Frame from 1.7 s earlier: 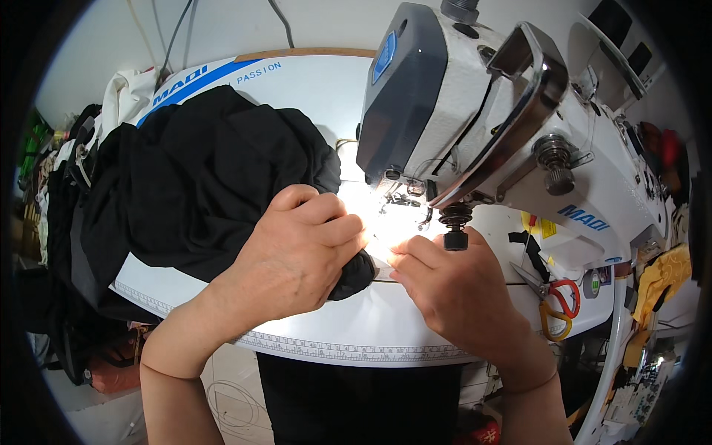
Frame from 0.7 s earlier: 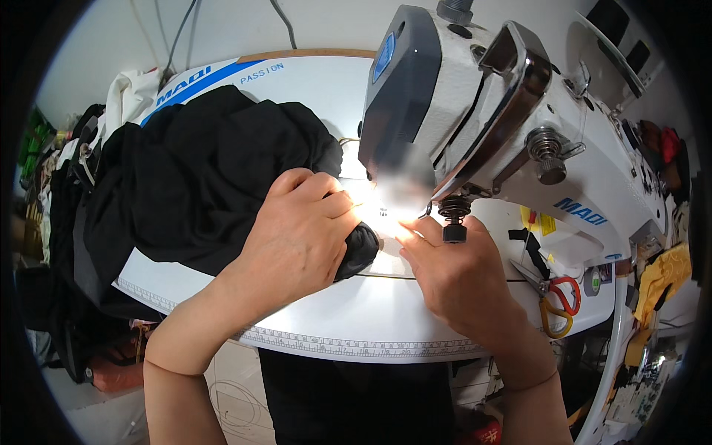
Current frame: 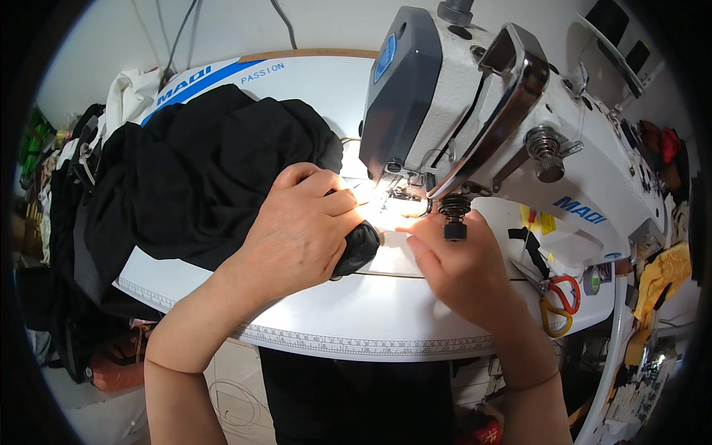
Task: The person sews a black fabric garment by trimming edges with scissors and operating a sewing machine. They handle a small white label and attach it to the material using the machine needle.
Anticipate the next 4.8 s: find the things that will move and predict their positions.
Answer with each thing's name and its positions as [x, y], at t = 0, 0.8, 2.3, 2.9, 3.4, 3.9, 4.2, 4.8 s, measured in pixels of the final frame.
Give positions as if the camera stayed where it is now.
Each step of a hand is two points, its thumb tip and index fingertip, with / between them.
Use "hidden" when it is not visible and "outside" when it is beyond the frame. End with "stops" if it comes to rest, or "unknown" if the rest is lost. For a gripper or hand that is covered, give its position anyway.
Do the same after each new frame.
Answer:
black fabric garment: [208, 176] [211, 177] [207, 177] [210, 177] [217, 169] [202, 171] [195, 170] [180, 181]
small white label: [380, 210] [385, 212] [386, 217] [388, 217] [396, 216] [391, 212] [387, 209] [381, 210]
left hand: [336, 233]/[368, 208] [342, 233]/[363, 214] [338, 238]/[369, 214] [336, 237]/[367, 212] [339, 227]/[374, 212] [327, 225]/[355, 213] [336, 214]/[368, 205] [330, 218]/[358, 206]
right hand: [418, 243]/[416, 234] [432, 212]/[423, 219] [437, 216]/[430, 223] [436, 212]/[438, 227] [454, 246]/[450, 246] [657, 193]/[651, 200] [654, 193]/[644, 188] [652, 200]/[644, 187]

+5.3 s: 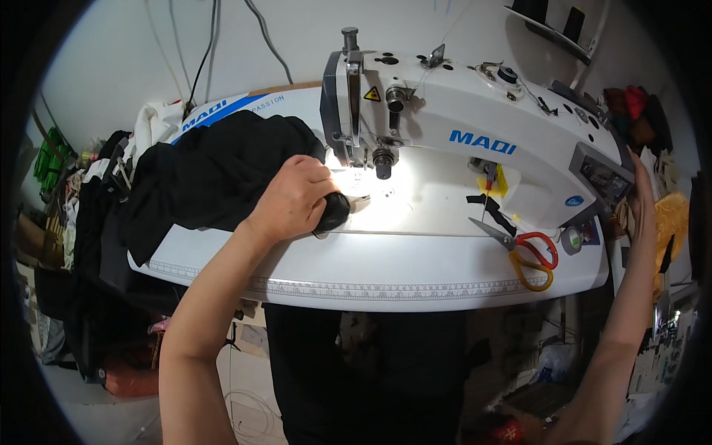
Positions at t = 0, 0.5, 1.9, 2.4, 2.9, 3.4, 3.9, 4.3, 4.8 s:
black fabric garment: [217, 176] [217, 171] [202, 172] [189, 180] [188, 183] [186, 184] [181, 210] [158, 241] [161, 256]
small white label: [356, 191] [355, 190] [289, 185] [290, 190] [296, 191] [287, 181] [188, 286] [172, 328] [153, 310]
scissors with red and yellow handles: [522, 251] [522, 251] [522, 251] [513, 249] [376, 284] [358, 228] [478, 233] [487, 245] [487, 245]
left hand: [319, 201]/[334, 192] [333, 206]/[343, 194] [271, 196]/[276, 186] [277, 199]/[276, 193] [283, 196]/[279, 194] [280, 192]/[272, 192] [181, 297]/[180, 286] [168, 344]/[152, 327] [171, 328]/[167, 325]
right hand: [628, 145]/[619, 146] [626, 142]/[615, 144] [620, 214]/[616, 216] [542, 267]/[542, 243] [406, 260]/[409, 314] [359, 197]/[386, 249] [492, 244]/[495, 234] [219, 302]/[179, 283] [207, 332]/[173, 310]

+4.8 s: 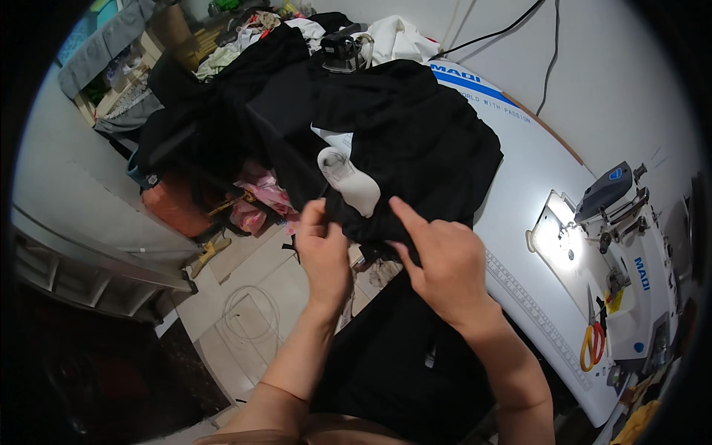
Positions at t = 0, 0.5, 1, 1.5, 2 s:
black fabric garment: [417, 150] [416, 172] [408, 216] [415, 329] [405, 357]
small white label: [350, 181] [356, 236] [352, 240] [400, 371] [398, 397]
left hand: [342, 210]/[341, 204] [366, 268]/[337, 243] [287, 240]/[289, 231] [398, 378]/[410, 358] [392, 398]/[388, 381]
right hand: [398, 246]/[398, 203] [428, 244]/[430, 225] [515, 284]/[518, 266] [463, 329]/[461, 315] [467, 343]/[467, 327]

